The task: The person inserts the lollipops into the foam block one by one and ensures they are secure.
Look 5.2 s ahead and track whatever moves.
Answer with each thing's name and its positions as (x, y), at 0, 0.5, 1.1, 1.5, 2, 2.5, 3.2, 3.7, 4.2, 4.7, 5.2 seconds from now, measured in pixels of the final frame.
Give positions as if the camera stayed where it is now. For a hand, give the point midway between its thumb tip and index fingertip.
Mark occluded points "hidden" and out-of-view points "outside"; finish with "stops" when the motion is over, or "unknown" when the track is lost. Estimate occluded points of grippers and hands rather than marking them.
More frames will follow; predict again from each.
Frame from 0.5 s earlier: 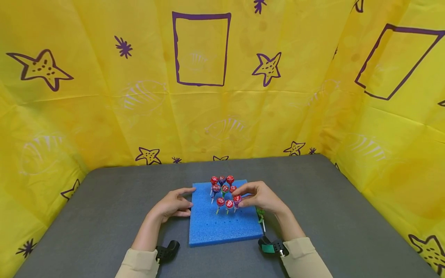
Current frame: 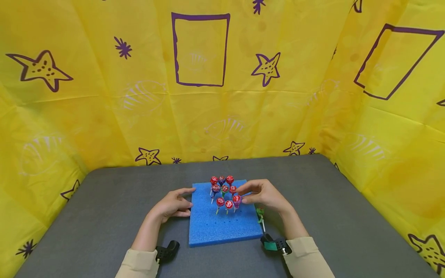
green lollipop: (261, 215) (261, 215) (261, 215) (261, 215) (260, 216) (260, 217) (261, 216) (260, 209) (256, 202) (250, 195) (247, 194)
right hand: (237, 198) (244, 197) (254, 201) (258, 206) (258, 210) (257, 211) (257, 212) (257, 205) (253, 197) (247, 191) (245, 192)

